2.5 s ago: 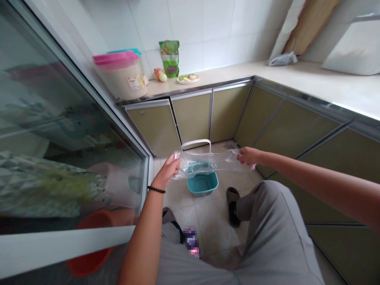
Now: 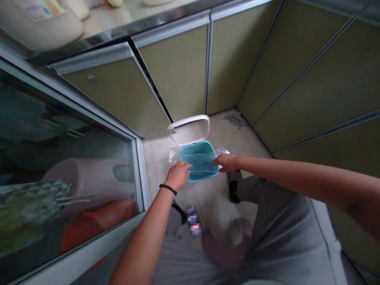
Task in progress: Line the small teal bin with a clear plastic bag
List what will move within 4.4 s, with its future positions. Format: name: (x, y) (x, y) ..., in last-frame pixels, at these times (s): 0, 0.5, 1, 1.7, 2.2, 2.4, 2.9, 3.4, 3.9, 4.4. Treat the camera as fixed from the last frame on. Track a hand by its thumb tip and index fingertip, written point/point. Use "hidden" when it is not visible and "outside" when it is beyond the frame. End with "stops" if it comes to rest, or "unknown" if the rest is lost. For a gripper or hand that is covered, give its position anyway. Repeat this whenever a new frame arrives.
white hinged bin rim: (189, 130) (189, 130) (189, 130) (189, 130) (189, 130) (189, 130) (189, 130) (189, 131) (194, 142) (200, 164)
left hand: (188, 172)/(192, 168) (182, 183)/(184, 184) (182, 181)/(183, 182) (179, 172)/(177, 166) (174, 158)/(175, 159) (175, 152)/(176, 153) (177, 150)/(178, 151) (168, 140)/(171, 142) (170, 143)/(172, 146) (184, 171)/(181, 165)
right hand: (220, 171)/(213, 167) (228, 174)/(225, 175) unknown

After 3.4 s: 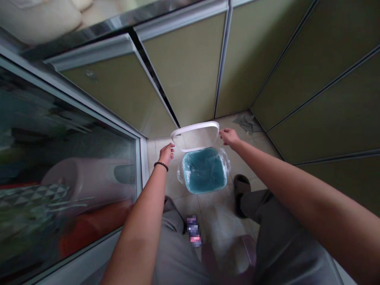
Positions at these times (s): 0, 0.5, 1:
white hinged bin rim: (195, 137) (200, 152) (205, 176)
left hand: (172, 144)/(174, 146) (173, 150)/(175, 152) (186, 180)/(184, 173)
right hand: (219, 133)/(219, 134) (221, 137)/(219, 140) (226, 168)/(223, 164)

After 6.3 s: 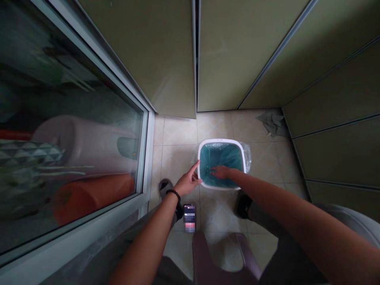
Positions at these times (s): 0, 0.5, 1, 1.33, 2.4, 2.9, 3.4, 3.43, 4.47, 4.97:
white hinged bin rim: (221, 164) (221, 164) (221, 164) (221, 164) (221, 164) (221, 164) (218, 163) (219, 163) (223, 125) (223, 127)
left hand: (202, 181)/(198, 161) (207, 184)/(203, 164) (201, 184)/(197, 164) (200, 180)/(198, 165) (231, 130)/(211, 60) (192, 187)/(190, 175) (192, 188)/(194, 175) (191, 188)/(194, 175) (194, 187)/(199, 174) (190, 158)/(189, 157)
right hand: (212, 173)/(211, 172) (246, 183)/(240, 177) (243, 185)/(237, 175) (244, 187)/(238, 179) (304, 172)/(359, 98) (236, 193)/(229, 185) (238, 191)/(231, 189) (238, 191)/(231, 189) (256, 113)/(254, 106) (271, 126)/(265, 123)

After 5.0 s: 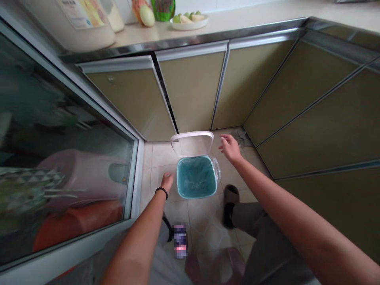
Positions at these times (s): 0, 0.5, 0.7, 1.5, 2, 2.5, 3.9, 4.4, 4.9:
clear plastic bag: (198, 177) (198, 175) (197, 176) outside outside (205, 247) (201, 227) stops
white hinged bin rim: (192, 144) (192, 144) (192, 144) (192, 144) (192, 144) (192, 144) (193, 146) (195, 177) (196, 177)
left hand: (173, 174)/(173, 173) (175, 170)/(172, 175) (170, 170)/(168, 174) outside/(141, 261) (121, 269)/(135, 245) (179, 201)/(179, 203) (179, 194)/(178, 187) (179, 196)/(181, 190) (181, 190)/(180, 189)
right hand: (221, 139)/(219, 138) (219, 164)/(220, 165) (220, 163)/(223, 165) outside/(329, 283) (313, 253)/(284, 223) (222, 190)/(222, 187) (215, 146)/(212, 140) (216, 176)/(215, 177) (218, 187)/(215, 182)

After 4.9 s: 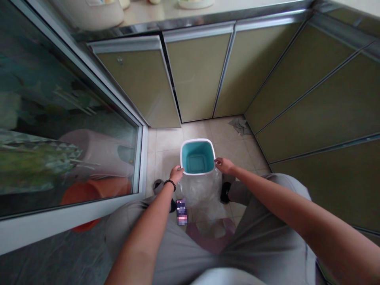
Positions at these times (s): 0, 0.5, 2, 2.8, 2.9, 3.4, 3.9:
white hinged bin rim: (198, 157) (198, 157) (198, 157) (197, 158) (197, 157) (189, 135) (193, 126)
left hand: (184, 168)/(183, 168) (187, 176)/(186, 172) (146, 70)/(163, 101) unknown
right hand: (217, 166)/(214, 162) (223, 173)/(218, 170) (231, 83)/(223, 109) (211, 174)/(209, 173) (211, 174)/(209, 173) (207, 129)/(207, 130) (211, 113)/(211, 116)

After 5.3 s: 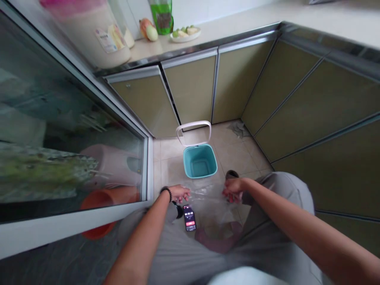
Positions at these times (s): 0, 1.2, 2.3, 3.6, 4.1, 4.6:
clear plastic bag: (208, 204) (220, 178) (197, 157) (202, 155) (198, 159) (199, 160)
right hand: (221, 195)/(226, 196) (248, 200)/(247, 198) (235, 146)/(226, 134) (193, 169)/(193, 159) (190, 169)/(189, 163) (194, 164)/(193, 162)

